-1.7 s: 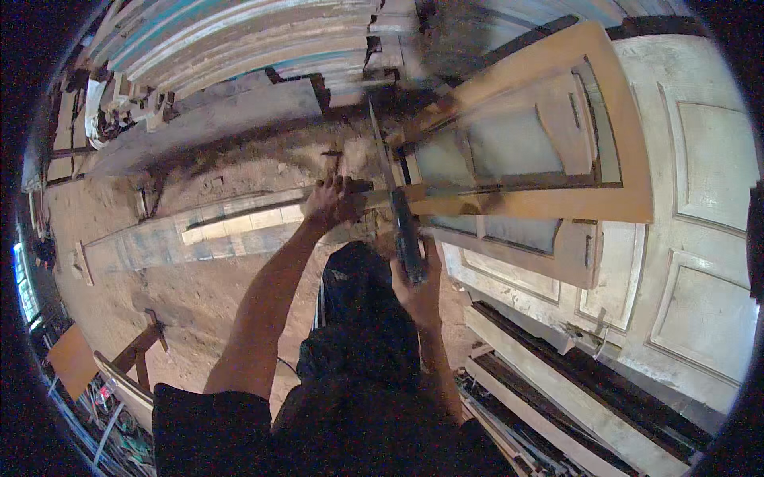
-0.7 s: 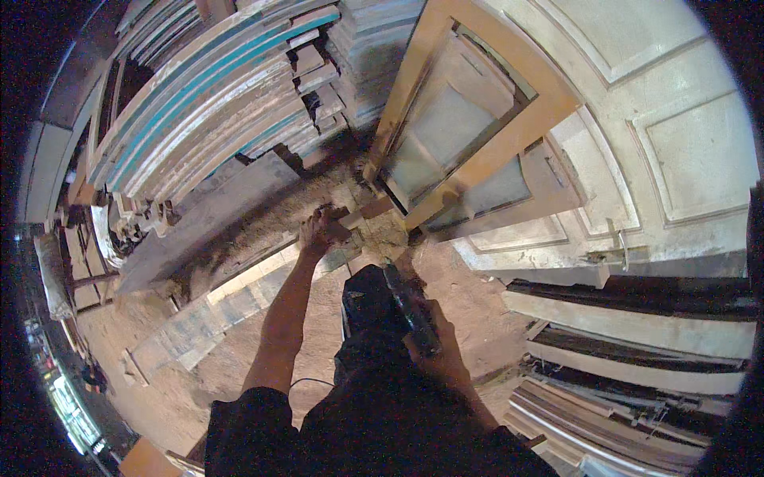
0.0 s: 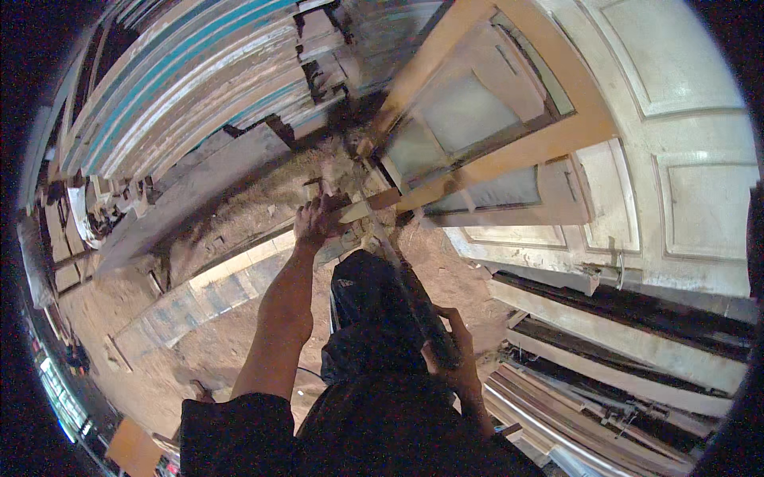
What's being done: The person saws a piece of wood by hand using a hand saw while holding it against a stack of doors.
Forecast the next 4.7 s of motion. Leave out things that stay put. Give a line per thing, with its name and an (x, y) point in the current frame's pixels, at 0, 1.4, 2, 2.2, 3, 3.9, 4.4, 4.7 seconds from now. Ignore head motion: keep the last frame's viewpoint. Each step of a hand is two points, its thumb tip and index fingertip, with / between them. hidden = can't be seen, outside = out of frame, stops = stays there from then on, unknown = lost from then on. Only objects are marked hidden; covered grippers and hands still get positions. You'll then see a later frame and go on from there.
hand saw with dark handle: (406, 274) (388, 260) (391, 245) (367, 199) (391, 247) (379, 231) (379, 235) (380, 224)
left hand: (343, 221)/(337, 199) (341, 224)/(326, 199) (352, 232)/(332, 199) (342, 225)/(334, 201) (344, 234)/(329, 202) stops
right hand: (425, 342)/(433, 309) (415, 338)/(424, 307) (415, 324)/(422, 293) (390, 260)/(396, 232) (422, 327)/(427, 294) (404, 303)/(411, 273) (400, 310)/(412, 276) (392, 288)/(405, 252)

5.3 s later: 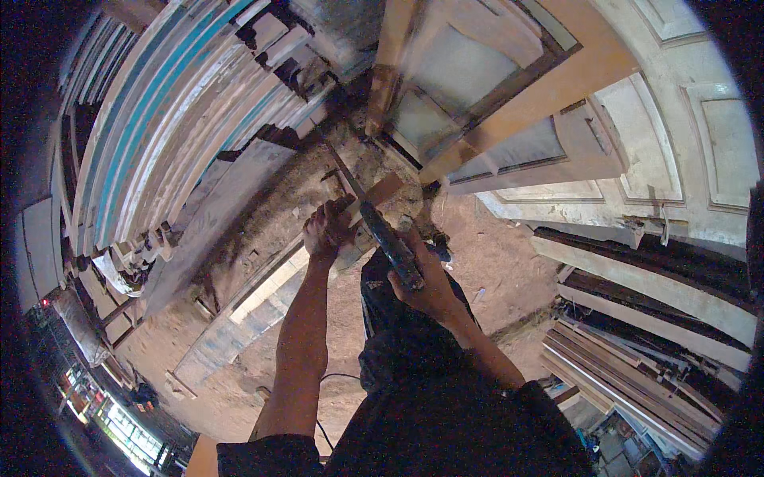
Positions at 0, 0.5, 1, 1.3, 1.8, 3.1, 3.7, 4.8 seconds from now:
hand saw with dark handle: (365, 209) (359, 213) (374, 224) (396, 261) (398, 260) (405, 253) (397, 251) (367, 218)
long pale wooden strip: (301, 255) (294, 258) (299, 256) (292, 259) (298, 252) (316, 265) (314, 266) (311, 261)
left hand: (361, 228)/(340, 206) (343, 225)/(326, 206) (354, 226)/(331, 206) (344, 224)/(325, 208) (341, 218)/(327, 206) (365, 237)/(336, 207) (363, 237)/(340, 210) (358, 238)/(336, 208)
right hand: (396, 281)/(403, 238) (390, 278)/(398, 236) (401, 296)/(407, 248) (431, 346)/(439, 300) (425, 347)/(433, 301) (452, 340)/(463, 297) (434, 324)/(444, 288) (396, 285)/(401, 244)

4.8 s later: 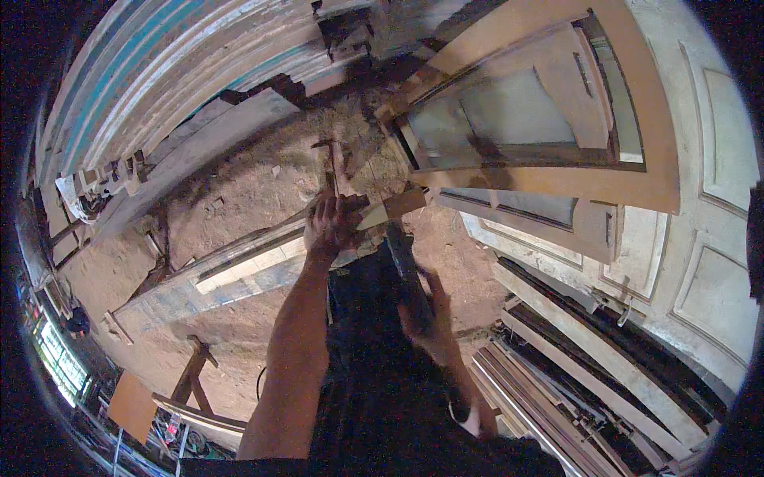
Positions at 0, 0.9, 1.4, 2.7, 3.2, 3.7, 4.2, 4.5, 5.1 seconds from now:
hand saw with dark handle: (394, 233) (395, 224) (392, 225) (412, 276) (418, 263) (396, 231) (395, 265) (399, 246) (403, 239)
long pale wooden strip: (301, 241) (296, 239) (293, 236) (288, 232) (285, 234) (282, 230) (285, 238) (294, 233) (296, 232)
left hand: (356, 231)/(343, 194) (357, 233)/(343, 186) (349, 232)/(339, 200) (344, 218)/(332, 190) (342, 212)/(331, 192) (329, 207)/(325, 191) (342, 220)/(332, 191) (352, 221)/(339, 186) (360, 214)/(344, 184)
right hand: (404, 307)/(420, 270) (407, 308)/(422, 272) (400, 314)/(416, 272) (398, 357)/(426, 310) (399, 342)/(426, 291) (384, 300)/(408, 257) (409, 345)/(422, 311) (414, 316)/(425, 287) (420, 304)/(428, 283)

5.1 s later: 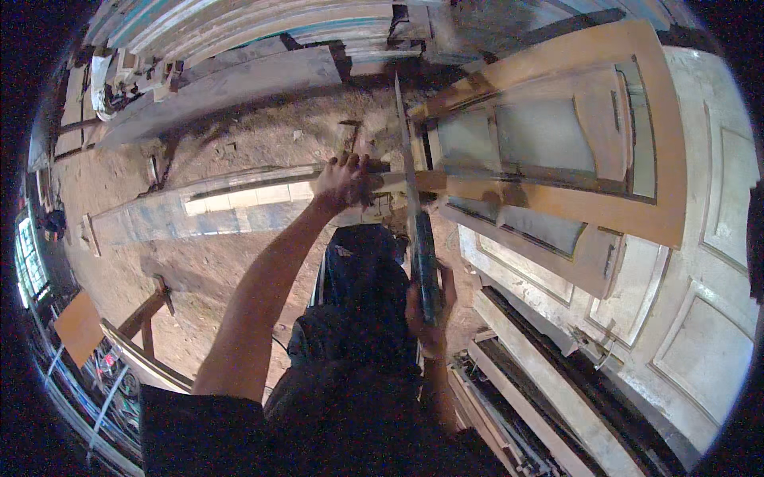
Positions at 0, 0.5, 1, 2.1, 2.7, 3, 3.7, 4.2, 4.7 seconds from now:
hand saw with dark handle: (417, 211) (417, 215) (421, 240) (416, 274) (429, 268) (421, 273) (419, 249) (418, 204) (426, 242)
long pale wooden strip: (304, 188) (308, 185) (307, 182) (294, 175) (296, 176) (292, 190) (308, 181) (308, 196) (310, 196)
left hand: (372, 191)/(366, 157) (371, 195)/(368, 154) (369, 182)/(363, 150) (379, 181)/(368, 149) (374, 179)/(367, 151) (371, 186)/(368, 168) (377, 158)/(361, 151) (367, 166)/(357, 162) (368, 171)/(356, 159)
right hand: (415, 282)/(428, 264) (413, 293)/(425, 276) (421, 320)/(439, 294) (423, 310)/(442, 273) (426, 250)/(429, 254) (415, 301)/(430, 275) (412, 323)/(430, 292) (416, 288)/(432, 249) (431, 325)/(451, 289)

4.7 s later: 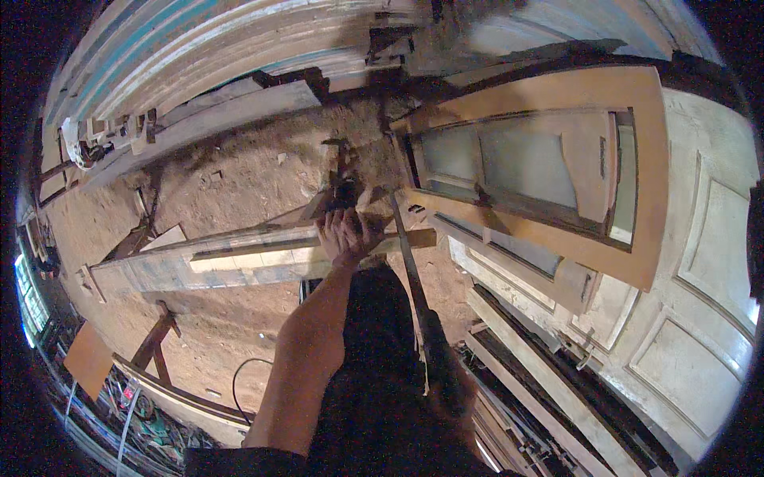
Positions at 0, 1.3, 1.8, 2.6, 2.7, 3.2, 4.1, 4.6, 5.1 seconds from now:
hand saw with dark handle: (420, 301) (409, 260) (411, 259) (413, 319) (407, 274) (411, 291) (419, 329) stops
right hand: (428, 368)/(443, 339) (406, 336)/(422, 306) (407, 335)/(421, 302) (410, 368)/(426, 339) (404, 336)/(418, 306) (404, 345)/(422, 314) (418, 390)/(432, 357) (421, 387)/(436, 356) (418, 382)/(432, 352)

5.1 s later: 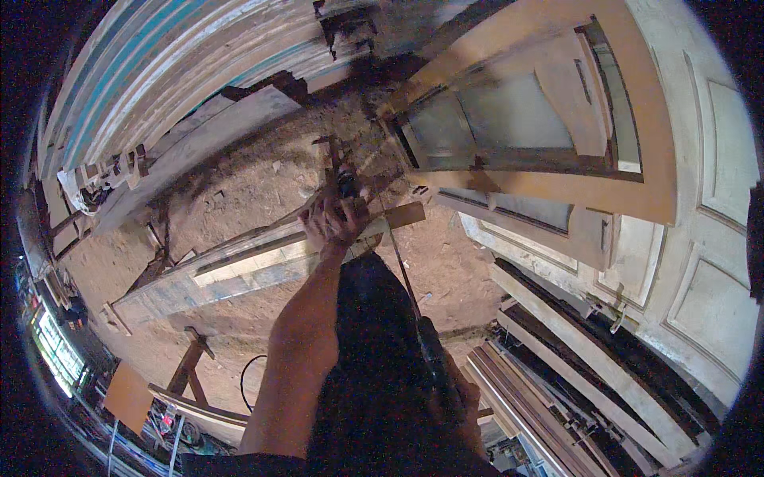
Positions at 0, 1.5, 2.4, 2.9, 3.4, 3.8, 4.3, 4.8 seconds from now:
hand saw with dark handle: (415, 308) (410, 301) (405, 279) (407, 278) (405, 290) (400, 258) (408, 289) (408, 294)
right hand: (423, 367)/(434, 332) (415, 363)/(429, 322) (396, 352)/(421, 304) (398, 353)/(422, 311) (412, 354)/(427, 313) (410, 336)/(417, 313) (412, 353)/(423, 326) (416, 353)/(431, 319)

